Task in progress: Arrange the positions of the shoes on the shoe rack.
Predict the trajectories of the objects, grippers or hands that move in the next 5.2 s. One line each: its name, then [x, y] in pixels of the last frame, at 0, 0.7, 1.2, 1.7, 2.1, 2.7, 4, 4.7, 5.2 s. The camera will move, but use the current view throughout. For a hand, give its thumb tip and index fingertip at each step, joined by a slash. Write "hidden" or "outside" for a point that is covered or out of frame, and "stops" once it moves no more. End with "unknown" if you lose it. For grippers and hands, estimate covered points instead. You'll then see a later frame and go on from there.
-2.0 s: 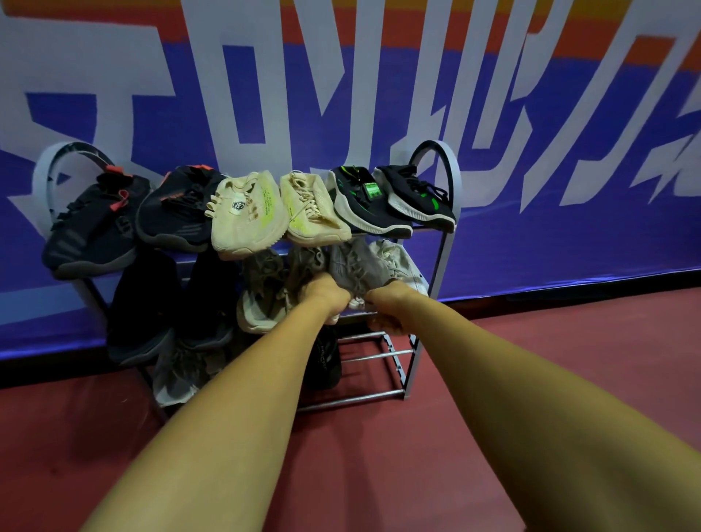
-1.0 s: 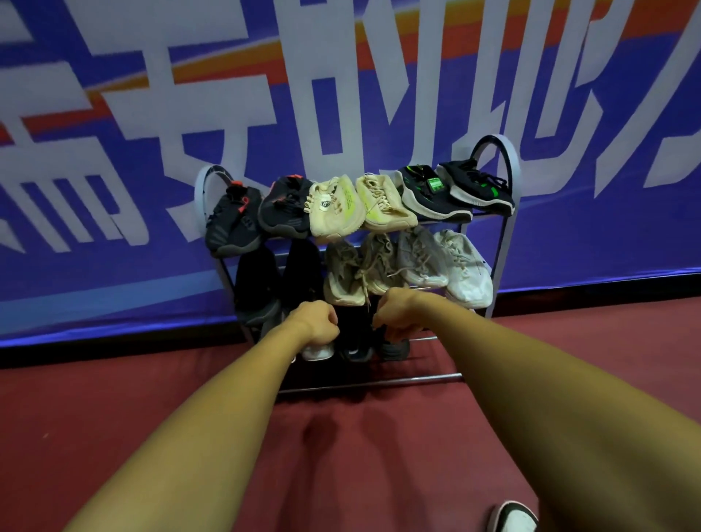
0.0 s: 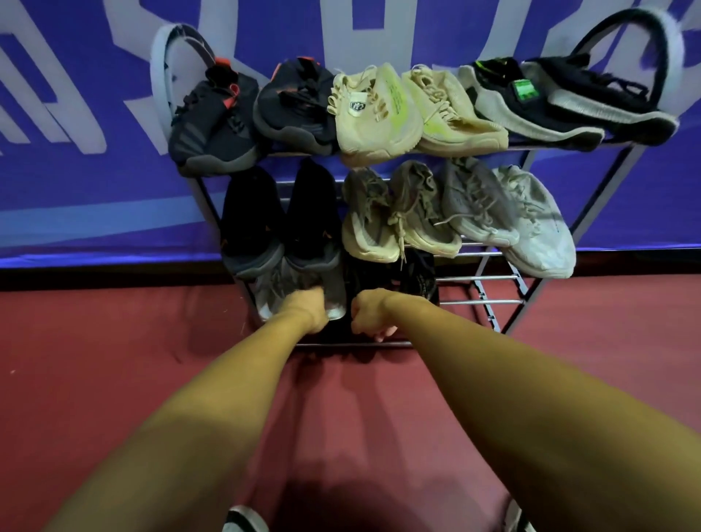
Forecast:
white knit sneaker with green tongue logo: [323, 290] [355, 336] [384, 367] [366, 408] [390, 443] [422, 405] [403, 405] [353, 368] [329, 335]
left hand: [321, 310]/[316, 296] [353, 302]/[354, 300] [394, 306]/[369, 318] [398, 306]/[376, 310] [397, 318]/[392, 322] [382, 316]/[390, 325] [369, 333]/[364, 364] [331, 376]/[311, 381] [313, 360]/[305, 364]
right hand: [360, 326]/[361, 329] [372, 342]/[367, 313] [412, 355]/[405, 335] [387, 338]/[407, 333] [374, 334]/[420, 330] [417, 318]/[421, 319] [430, 393]/[431, 391] [373, 355]/[363, 356] [349, 318]/[338, 308]

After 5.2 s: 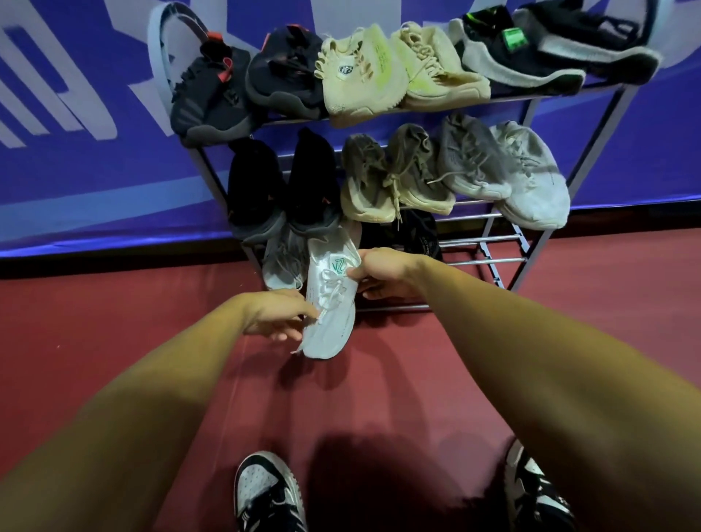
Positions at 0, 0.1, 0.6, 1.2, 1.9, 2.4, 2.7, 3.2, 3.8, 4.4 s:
white knit sneaker with green tongue logo: [331, 292] [327, 286] [323, 255] [333, 258] [338, 276] stops
black sneaker with white stripes: [417, 233] [417, 233] [417, 233] [417, 233] [417, 233] [428, 244] [442, 250] [472, 251] [447, 310] [443, 327]
left hand: [319, 319]/[313, 322] [310, 318]/[310, 314] [307, 271]/[304, 269] [330, 291]/[329, 272] [411, 290]/[413, 271] [413, 280]/[418, 259] [411, 283]/[431, 249] [430, 265]/[442, 235] [418, 266]/[420, 243] [419, 243]/[409, 261]
right hand: [351, 278]/[340, 271] [346, 270]/[337, 267] [351, 275]/[347, 273] [361, 296]/[356, 301] [427, 286]/[434, 274] [414, 273]/[427, 262] [434, 274]/[447, 258] [482, 274]/[472, 230] [434, 243]/[435, 237] [443, 259]/[455, 246]

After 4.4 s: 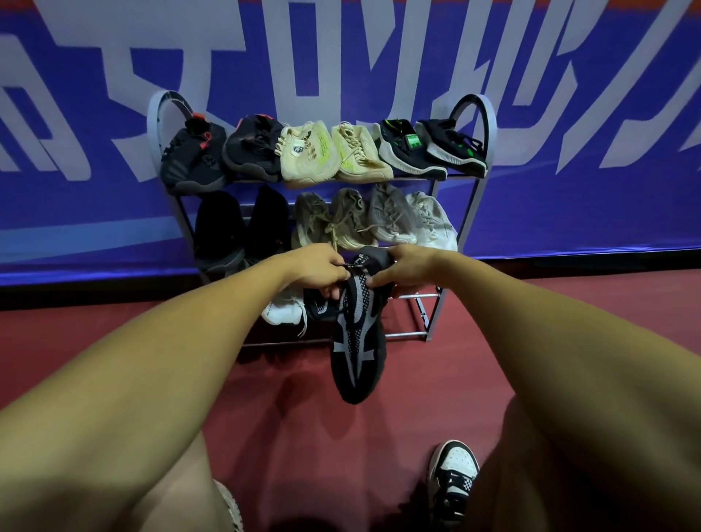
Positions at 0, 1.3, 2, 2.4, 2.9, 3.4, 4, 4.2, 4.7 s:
white knit sneaker with green tongue logo: [284, 306] [284, 306] [284, 306] [284, 306] [284, 306] [284, 306] [284, 306] [284, 306] [287, 291]
black sneaker with white stripes: [359, 327] [349, 321] [353, 295] [347, 278] [359, 290] [361, 286] [369, 288] [368, 286] [371, 291]
black sneaker with white stripes: [321, 307] [321, 307] [321, 307] [321, 307] [321, 307] [326, 285] stops
left hand: [347, 272]/[340, 286] [333, 312]/[323, 324] [329, 301]/[332, 301] [332, 275]/[329, 276] [334, 302]/[339, 304] [330, 317]/[325, 324] [333, 319]/[335, 316] [332, 313]/[330, 316] [290, 322]/[289, 322]
right hand: [365, 284]/[375, 276] [366, 317]/[369, 321] [368, 295]/[372, 294] [355, 279]/[361, 288] [371, 304]/[375, 308] [369, 307]/[373, 306] [381, 315]/[386, 307] [365, 315]/[382, 314] [334, 325]/[338, 317]

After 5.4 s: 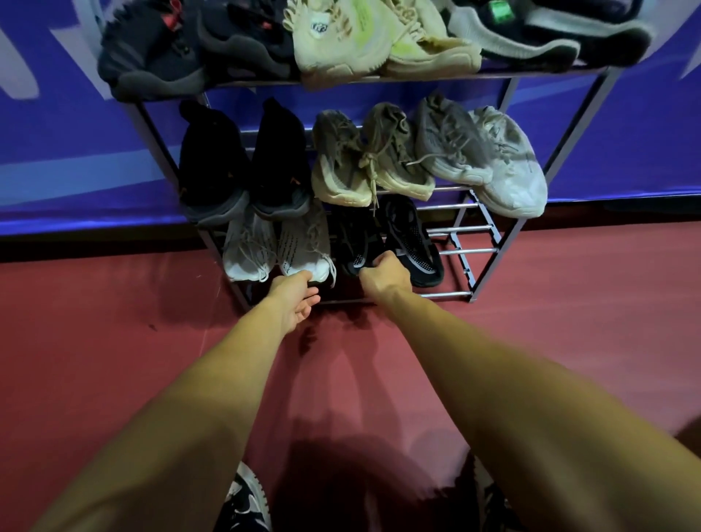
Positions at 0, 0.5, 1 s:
black sneaker with white stripes: [357, 239] [371, 272] [371, 272]
left hand: [309, 277]/[309, 280] [411, 198]/[409, 216] [422, 196]/[439, 202]
right hand: [366, 273]/[371, 267] [446, 153]/[432, 185] [489, 171]/[473, 187]

